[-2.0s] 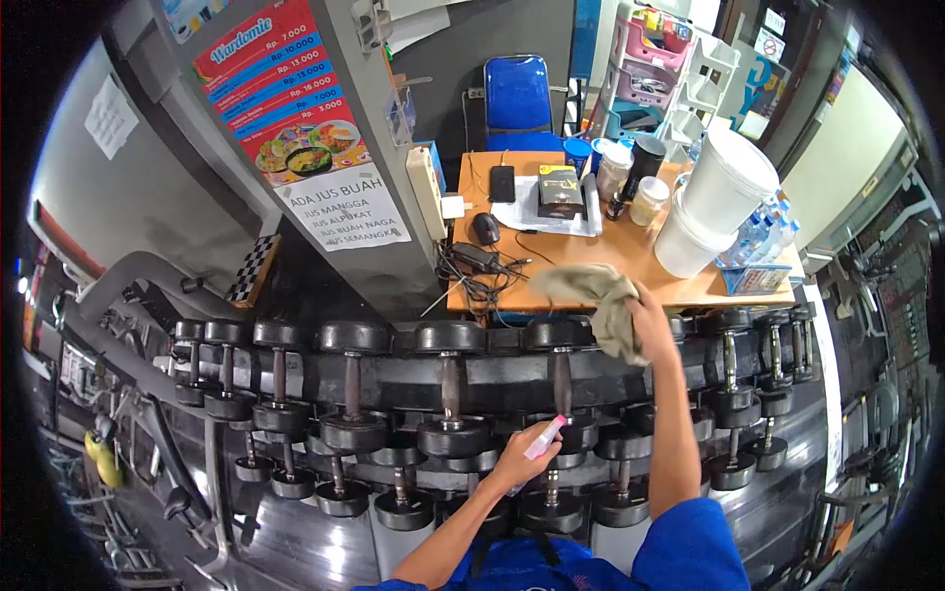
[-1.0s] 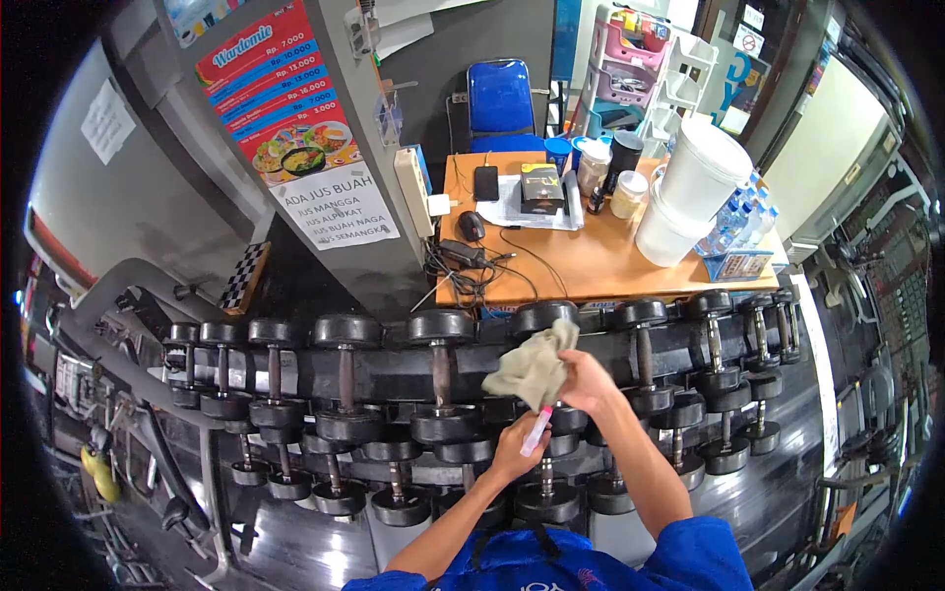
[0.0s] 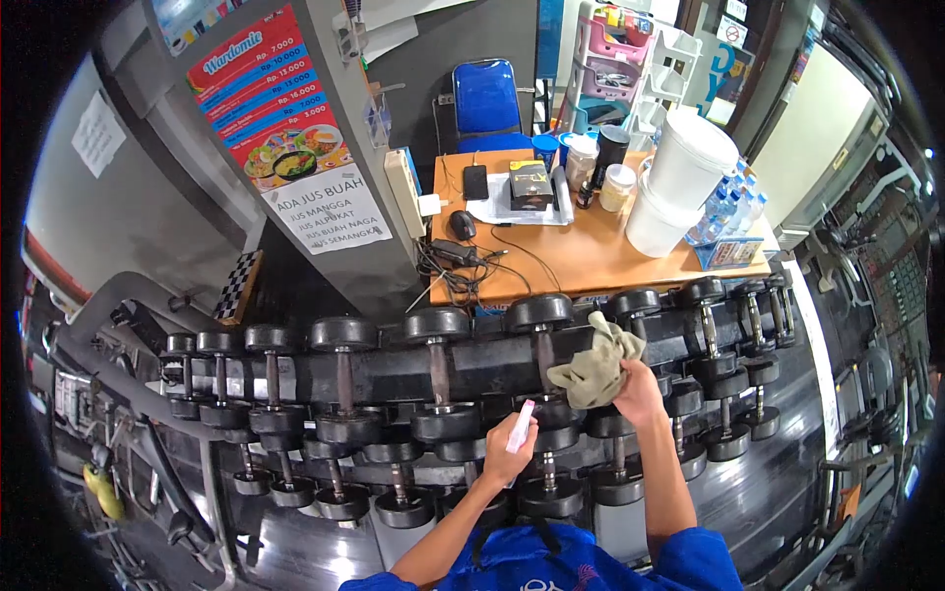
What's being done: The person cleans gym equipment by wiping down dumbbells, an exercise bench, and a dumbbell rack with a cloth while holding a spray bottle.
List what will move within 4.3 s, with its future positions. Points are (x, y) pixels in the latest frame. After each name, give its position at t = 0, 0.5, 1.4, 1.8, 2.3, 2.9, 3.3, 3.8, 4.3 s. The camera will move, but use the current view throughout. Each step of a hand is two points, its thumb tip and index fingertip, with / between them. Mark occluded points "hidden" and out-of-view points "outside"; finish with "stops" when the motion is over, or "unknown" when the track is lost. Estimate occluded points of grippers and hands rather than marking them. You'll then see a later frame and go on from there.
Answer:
olive green cloth: (596, 366) (621, 401) (533, 384) (520, 362) (525, 373) (549, 373) (524, 381) (520, 385) (633, 426)
pink and white spray bottle: (518, 430) (528, 415) (523, 437) (536, 458) (546, 447) (546, 448) (546, 446) (536, 447) (528, 445)
left hand: (535, 427)/(533, 423) (540, 412)/(535, 413) (533, 440)/(531, 435) (542, 468)/(543, 461) (553, 456)/(553, 441) (554, 454)/(557, 436) (554, 453)/(554, 439) (551, 452)/(548, 444) (543, 446)/(535, 444)
right hand: (623, 359)/(607, 347) (645, 402)/(634, 387) (549, 399)/(533, 391) (517, 385)/(512, 368) (514, 399)/(516, 398) (570, 379)/(567, 361) (544, 379)/(536, 367) (551, 390)/(535, 375) (645, 434)/(643, 420)

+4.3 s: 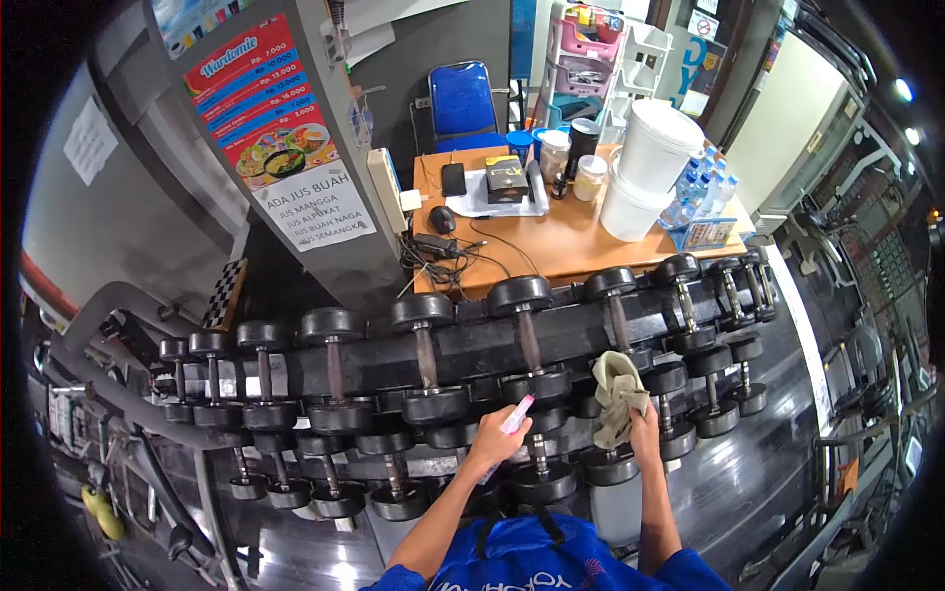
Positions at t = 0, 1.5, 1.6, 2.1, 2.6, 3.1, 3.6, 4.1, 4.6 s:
olive green cloth: (617, 396) (521, 378) (512, 380) (508, 390) (566, 362) (527, 371) (511, 368) (545, 361) (568, 384)
pink and white spray bottle: (515, 418) (464, 465) (466, 467) (468, 463) (477, 462) (460, 481) (470, 490) (455, 489) (444, 491)
left hand: (530, 419)/(523, 418) (482, 460)/(480, 459) (484, 462)/(483, 461) (487, 460)/(486, 459) (497, 464)/(496, 460) (480, 481)/(480, 476) (491, 489)/(491, 485) (476, 488)/(476, 483) (465, 490)/(465, 486)
right hand: (630, 403)/(626, 390) (504, 407)/(493, 397) (496, 408)/(484, 399) (543, 411)/(521, 397) (577, 389)/(578, 381) (510, 407)/(505, 395) (495, 416)/(494, 404) (575, 384)/(576, 367) (560, 397)/(552, 390)

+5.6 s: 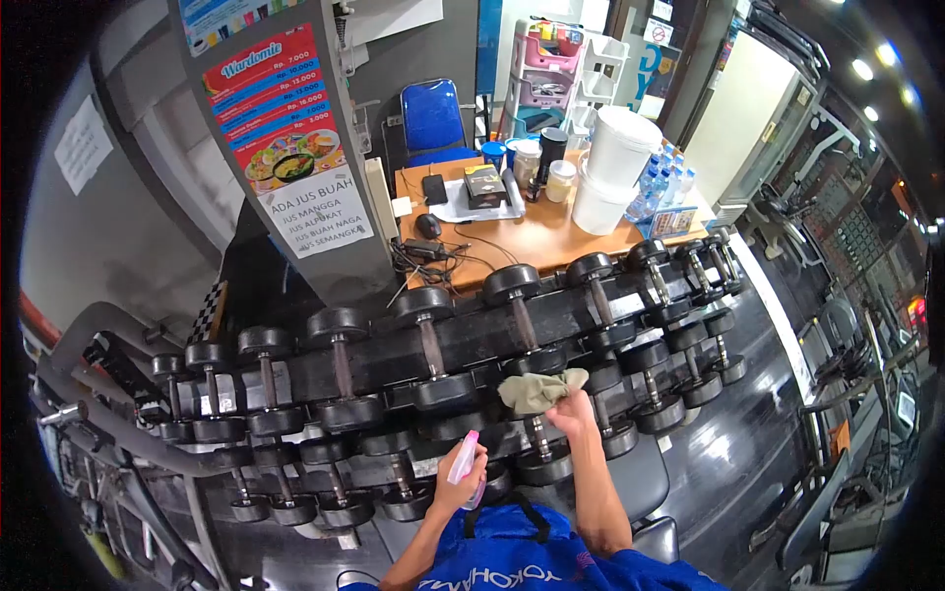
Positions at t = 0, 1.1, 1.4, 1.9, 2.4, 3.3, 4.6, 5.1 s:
olive green cloth: (539, 390) (552, 388) (508, 400) (539, 394) (587, 375) (585, 472) (520, 402) (557, 401)
pink and white spray bottle: (464, 460) (472, 459) (471, 464) (464, 469) (483, 474) (509, 452) (500, 487) (511, 494)
left hand: (484, 456)/(484, 452) (493, 455)/(494, 451) (492, 461)/(492, 458) (484, 468)/(484, 463) (498, 478)/(497, 474) (517, 452)/(511, 453) (513, 479)/(509, 477) (524, 485)/(520, 483)
right hand: (562, 382)/(550, 375) (561, 376)/(556, 371) (523, 386)/(510, 380) (554, 374)/(544, 369) (607, 368)/(598, 362) (605, 471)/(596, 463) (518, 431)/(514, 426) (566, 396)/(565, 385)

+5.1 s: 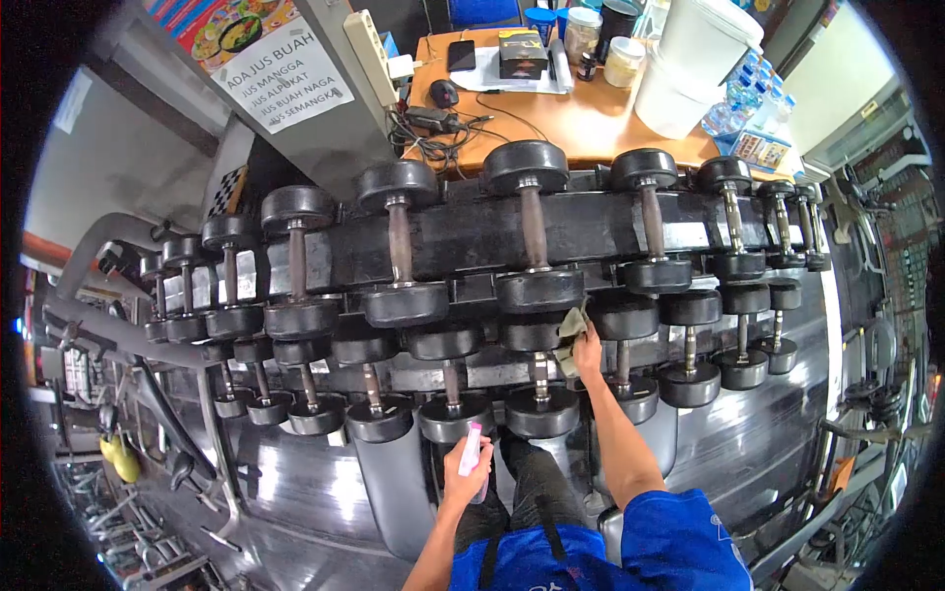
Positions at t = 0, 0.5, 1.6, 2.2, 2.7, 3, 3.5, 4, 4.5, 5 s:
olive green cloth: (570, 337) (514, 324) (511, 327) (580, 349) (542, 329) (510, 328) (515, 330) (591, 332) (591, 320) hidden
pink and white spray bottle: (471, 454) (466, 461) (467, 463) (458, 468) (459, 469) (463, 469) (452, 472) (451, 473) (458, 467) (461, 463)
left hand: (489, 447)/(487, 442) (486, 454)/(482, 448) (482, 459)/(479, 455) (472, 464)/(468, 458) (474, 465)/(470, 459) (478, 469)/(475, 463) (465, 471)/(463, 467) (464, 471)/(462, 466) (471, 464)/(469, 460) (473, 460)/(471, 454)
right hand: (583, 334)/(585, 319) (513, 351)/(502, 342) (528, 354)/(513, 340) (583, 321)/(585, 313) (540, 355)/(533, 335) (497, 368)/(493, 357) (529, 346)/(513, 337) (568, 301)/(571, 297) (586, 299)/(591, 287) (574, 300)/(577, 288)

